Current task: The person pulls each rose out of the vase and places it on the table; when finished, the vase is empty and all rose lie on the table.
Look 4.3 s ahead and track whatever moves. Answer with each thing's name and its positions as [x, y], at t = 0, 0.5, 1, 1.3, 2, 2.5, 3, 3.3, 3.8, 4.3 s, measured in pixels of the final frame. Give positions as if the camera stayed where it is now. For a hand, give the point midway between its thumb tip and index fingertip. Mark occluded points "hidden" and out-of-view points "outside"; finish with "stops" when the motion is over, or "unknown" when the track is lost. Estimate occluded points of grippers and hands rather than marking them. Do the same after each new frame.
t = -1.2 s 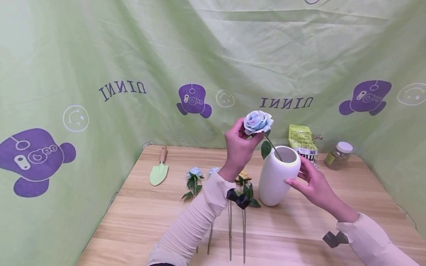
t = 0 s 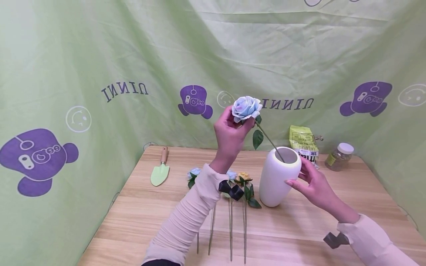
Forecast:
light blue rose: [248, 110] [241, 106] [236, 103] [231, 99] [202, 97] [190, 105] [188, 119] [191, 132] [190, 148] [187, 162]
left hand: [251, 111] [244, 107] [239, 102] [234, 101] [209, 94] [197, 103] [195, 121] [196, 136] [194, 154] [189, 170]

